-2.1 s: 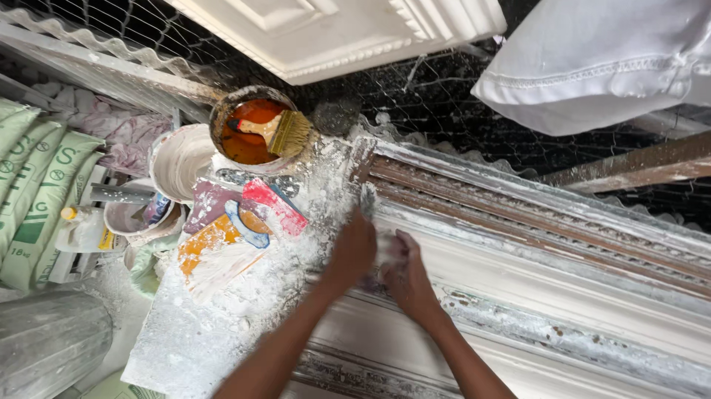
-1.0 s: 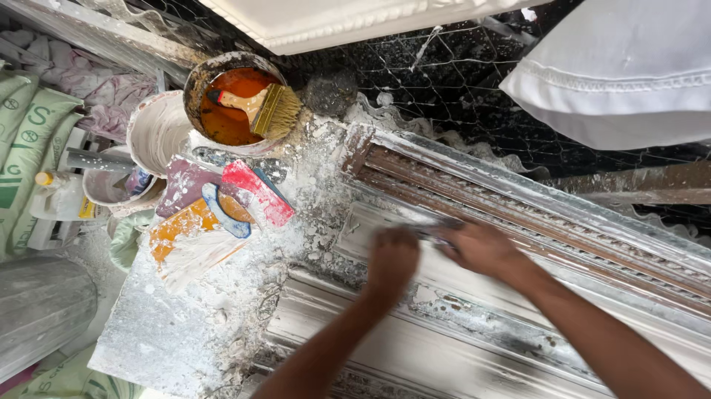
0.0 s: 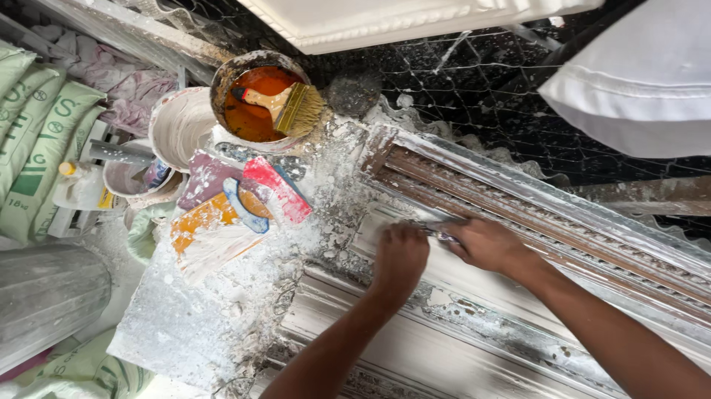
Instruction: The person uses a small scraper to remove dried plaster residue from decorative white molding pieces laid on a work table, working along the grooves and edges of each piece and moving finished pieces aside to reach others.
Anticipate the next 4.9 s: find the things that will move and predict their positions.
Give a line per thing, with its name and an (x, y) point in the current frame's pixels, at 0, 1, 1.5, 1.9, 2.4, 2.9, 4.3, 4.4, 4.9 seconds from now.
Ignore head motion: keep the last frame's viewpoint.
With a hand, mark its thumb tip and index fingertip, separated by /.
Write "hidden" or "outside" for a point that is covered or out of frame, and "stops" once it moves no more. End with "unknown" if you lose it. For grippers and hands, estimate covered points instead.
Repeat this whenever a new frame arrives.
small metal scraper with dark handle: (433, 231) (408, 221) (413, 223) (470, 246) (508, 262) (606, 295) outside outside outside
left hand: (400, 235)/(396, 226) (394, 227)/(401, 218) (393, 212)/(406, 206) (459, 240)/(457, 233) (496, 259)/(503, 248) (598, 296)/(593, 287) outside outside outside
right hand: (432, 240)/(421, 223) (553, 355)/(578, 340) (546, 352)/(570, 336) (543, 349)/(567, 334) (532, 341)/(559, 331) outside/(697, 393) outside outside outside

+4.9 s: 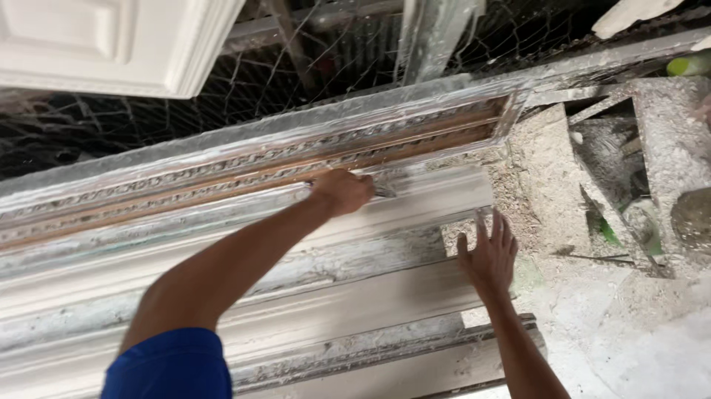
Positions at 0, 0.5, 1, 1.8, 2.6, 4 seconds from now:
small metal scraper with dark handle: (370, 188) (432, 156) (462, 163) (432, 184) (529, 258) (518, 198)
left hand: (363, 195)/(361, 185) (432, 161)/(421, 165) (449, 166)/(439, 169) (428, 190)/(422, 189) (426, 203)/(407, 179) (414, 203)/(399, 178)
right hand: (462, 233)/(481, 210) (460, 233)/(478, 207) (462, 235)/(478, 210) (467, 230)/(480, 208) (531, 272)/(533, 255) (516, 207)/(511, 189)

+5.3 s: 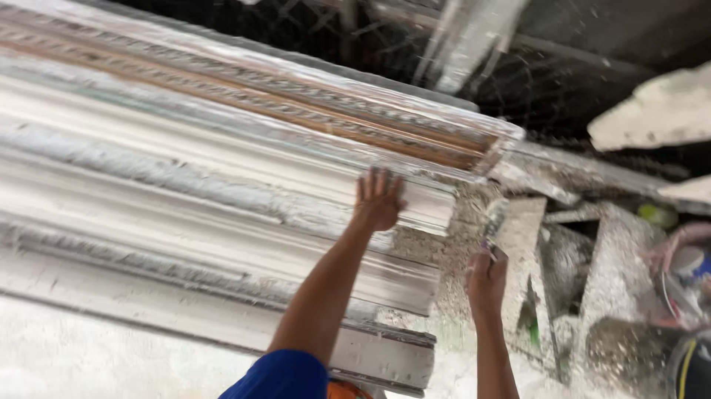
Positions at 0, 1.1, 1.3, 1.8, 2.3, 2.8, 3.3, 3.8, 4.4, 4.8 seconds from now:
small metal scraper with dark handle: (490, 233) outside outside outside outside outside outside outside outside outside
left hand: (404, 198)/(398, 173) outside outside outside outside outside outside outside outside outside
right hand: (486, 253)/(484, 249) outside/(11, 248) outside outside outside outside outside outside outside outside

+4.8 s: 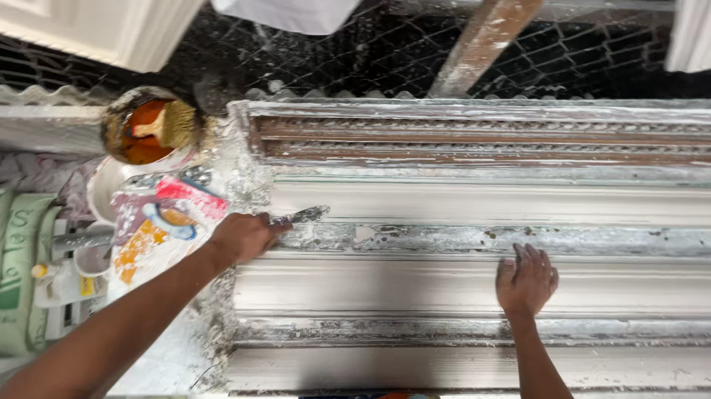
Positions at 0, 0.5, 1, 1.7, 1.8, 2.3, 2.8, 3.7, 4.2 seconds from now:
small metal scraper with dark handle: (295, 217) (423, 218) (567, 214) (624, 206) (660, 202) (687, 212) (685, 214) outside outside
left hand: (279, 238)/(300, 225) (404, 230)/(413, 227) (553, 225)/(547, 225) (601, 224)/(604, 212) (642, 212)/(640, 211) (665, 225)/(660, 218) (681, 230)/(673, 221) (708, 236)/(702, 227) outside
right hand: (509, 260)/(519, 246) (505, 259)/(515, 245) (491, 257)/(509, 245) (658, 314)/(680, 299) (657, 317)/(677, 300) outside outside outside outside

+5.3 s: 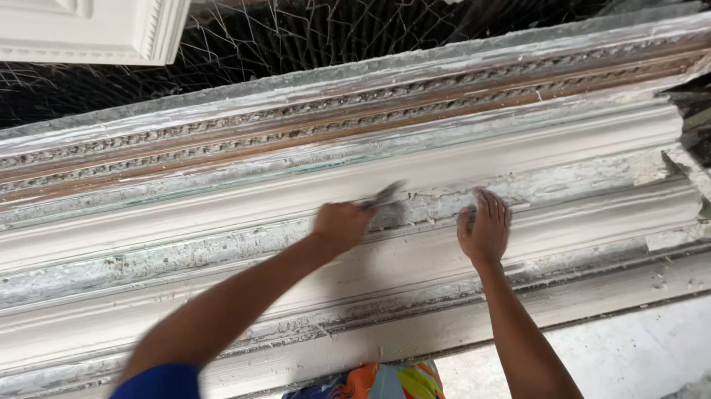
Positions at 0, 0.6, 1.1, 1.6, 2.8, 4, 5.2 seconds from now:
small metal scraper with dark handle: (375, 201) (405, 197) (383, 199) (448, 189) (449, 189) (477, 183) (469, 183)
left hand: (356, 224)/(367, 213) (390, 217)/(398, 206) (395, 216)/(401, 204) (429, 209)/(435, 198) (446, 208)/(453, 199) (468, 201)/(475, 191) (473, 199)/(480, 189)
right hand: (465, 210)/(475, 193) (463, 207)/(471, 192) (538, 195)/(539, 179) (579, 180)/(596, 156) (579, 185)/(592, 165) (582, 189)/(595, 164) (580, 185)/(598, 160)

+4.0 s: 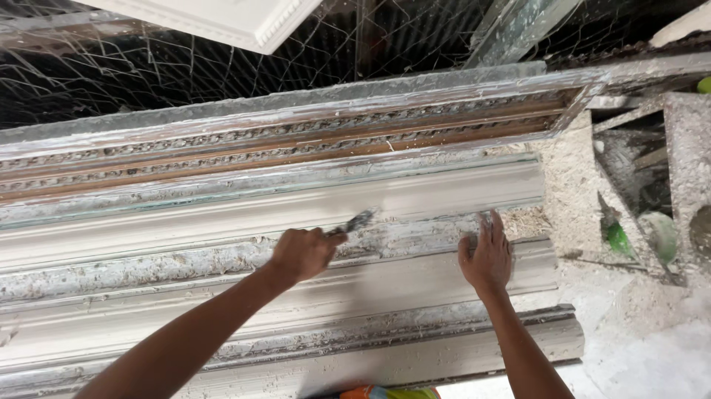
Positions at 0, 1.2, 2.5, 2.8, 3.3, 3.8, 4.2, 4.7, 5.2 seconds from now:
small metal scraper with dark handle: (348, 226) (343, 226) (448, 209) (464, 209) (453, 217) (279, 329) outside outside outside
left hand: (335, 245)/(346, 235) (344, 243)/(356, 231) (435, 231)/(442, 225) (457, 236)/(465, 224) (427, 244)/(445, 229) (285, 355)/(265, 333) outside outside outside
right hand: (464, 237)/(479, 213) (464, 233)/(483, 209) (501, 224)/(528, 206) (504, 228)/(525, 209) (504, 225)/(513, 216) (443, 232)/(443, 232) (185, 340)/(203, 344) outside outside

